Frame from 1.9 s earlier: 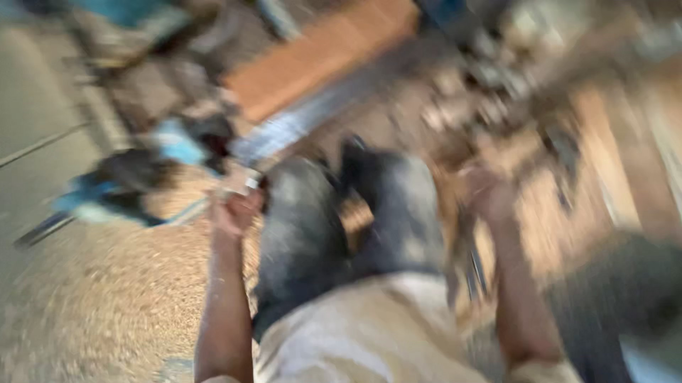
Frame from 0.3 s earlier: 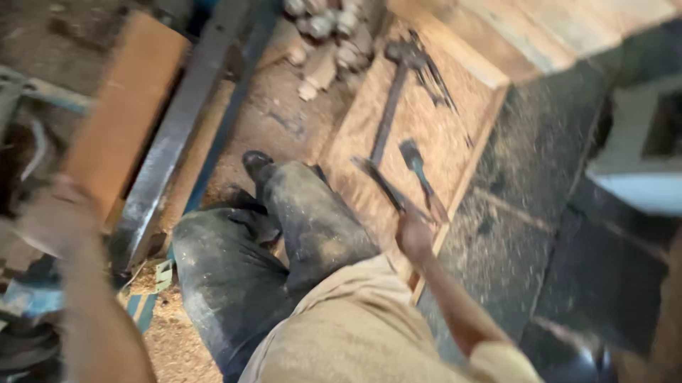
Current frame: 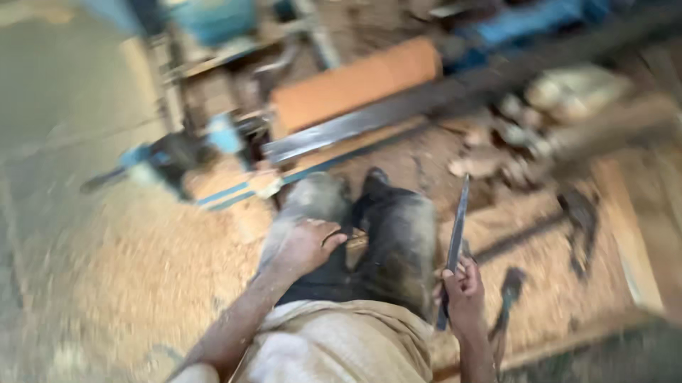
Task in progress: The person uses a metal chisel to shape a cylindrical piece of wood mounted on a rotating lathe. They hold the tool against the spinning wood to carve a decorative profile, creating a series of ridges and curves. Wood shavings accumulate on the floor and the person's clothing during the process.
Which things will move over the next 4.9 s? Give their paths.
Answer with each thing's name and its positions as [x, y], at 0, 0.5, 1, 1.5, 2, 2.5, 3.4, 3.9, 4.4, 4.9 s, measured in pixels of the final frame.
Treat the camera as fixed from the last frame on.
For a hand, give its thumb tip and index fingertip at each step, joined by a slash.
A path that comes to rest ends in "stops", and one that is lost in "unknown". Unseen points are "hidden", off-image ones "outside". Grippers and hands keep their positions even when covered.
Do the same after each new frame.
long metal turning chisel: [454, 253] [347, 208] [352, 197] [349, 195] [351, 194] [351, 192] [351, 190] [344, 196] [355, 192] [348, 196]
left hand: [345, 233]/[340, 226] [309, 197]/[320, 179] [330, 166]/[343, 152] [327, 162]/[340, 147] [328, 161]/[337, 144] stops
right hand: [446, 273]/[451, 255] [354, 227]/[347, 234] [358, 221]/[354, 204] [353, 215]/[349, 197] [352, 211]/[348, 191] [353, 212]/[348, 191] [356, 209]/[350, 190] [345, 216]/[343, 195] [357, 208]/[348, 188] [348, 214]/[344, 194]

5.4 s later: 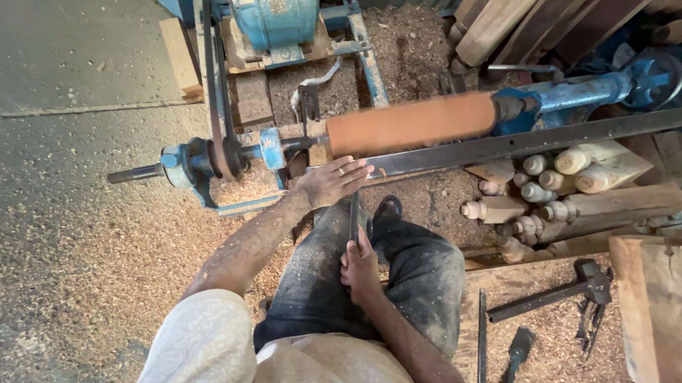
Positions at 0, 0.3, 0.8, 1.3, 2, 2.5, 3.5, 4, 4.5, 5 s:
long metal turning chisel: [354, 227] [359, 227] [366, 250] [361, 234] [365, 223] [363, 221] [372, 217] [357, 222] [361, 221] [363, 221]
left hand: [348, 186]/[367, 174] [347, 184]/[366, 171] [342, 217]/[366, 206] [340, 195]/[360, 179] [344, 191]/[353, 176] [344, 190]/[354, 174] [344, 189]/[352, 173] [343, 186]/[355, 171] [350, 187]/[366, 173] [348, 185]/[363, 172]
right hand: [349, 245]/[354, 223] [358, 243]/[357, 221] [368, 284]/[366, 258] [361, 245]/[355, 248] [363, 240]/[365, 216] [361, 239]/[363, 216] [376, 234]/[370, 210] [354, 238]/[357, 215] [357, 239]/[362, 218] [360, 237]/[362, 215]

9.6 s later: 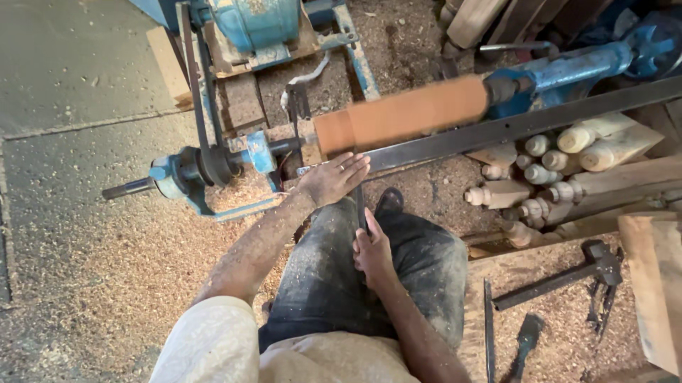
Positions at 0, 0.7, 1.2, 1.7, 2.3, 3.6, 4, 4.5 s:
long metal turning chisel: [361, 218] [395, 229] [379, 224] [368, 226] [365, 219] [374, 211] [361, 214] [375, 208]
left hand: [349, 186]/[366, 167] [345, 210]/[363, 195] [353, 235]/[350, 230] [364, 220]/[366, 220] [351, 189]/[370, 168] [348, 185]/[357, 165] [348, 185]/[360, 164] [347, 182]/[353, 162]
right hand: [358, 233]/[363, 210] [389, 233]/[392, 210] [368, 254]/[371, 239] [370, 246]/[364, 241] [363, 231]/[368, 211] [375, 225]/[371, 202] [359, 227]/[364, 207] [377, 223]/[373, 201]

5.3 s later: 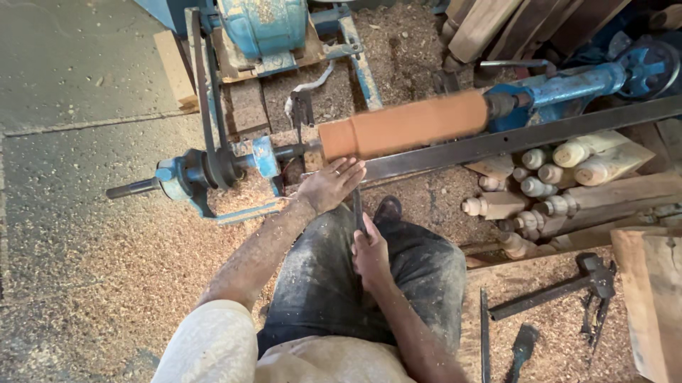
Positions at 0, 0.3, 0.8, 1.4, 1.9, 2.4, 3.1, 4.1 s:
left hand: [349, 185]/[364, 168] [348, 186]/[364, 167] [336, 189]/[345, 175] [338, 190]/[345, 175] [337, 191]/[344, 177] [337, 191]/[344, 175] [344, 187]/[361, 169] [342, 185]/[353, 170]

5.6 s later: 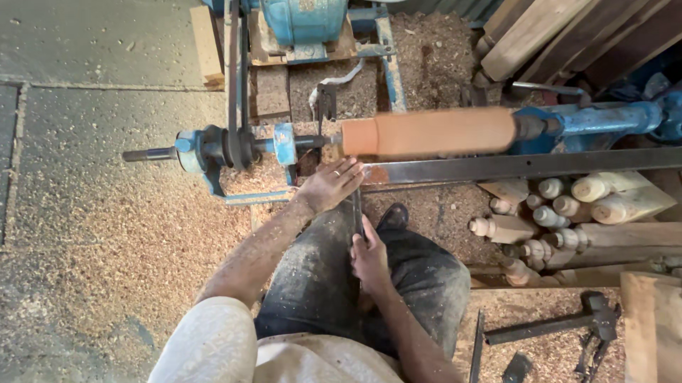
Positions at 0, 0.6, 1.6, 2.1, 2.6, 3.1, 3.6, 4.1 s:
long metal turning chisel: [357, 221] [375, 215] [352, 226] [354, 222] [356, 221] [361, 220] [363, 216] [354, 219]
right hand: [353, 236]/[360, 215] [375, 231]/[376, 209] [351, 238]/[358, 219] [348, 237]/[359, 218] [354, 233]/[359, 213] [357, 231]/[362, 211] [356, 227]/[361, 207] [349, 234]/[357, 214]

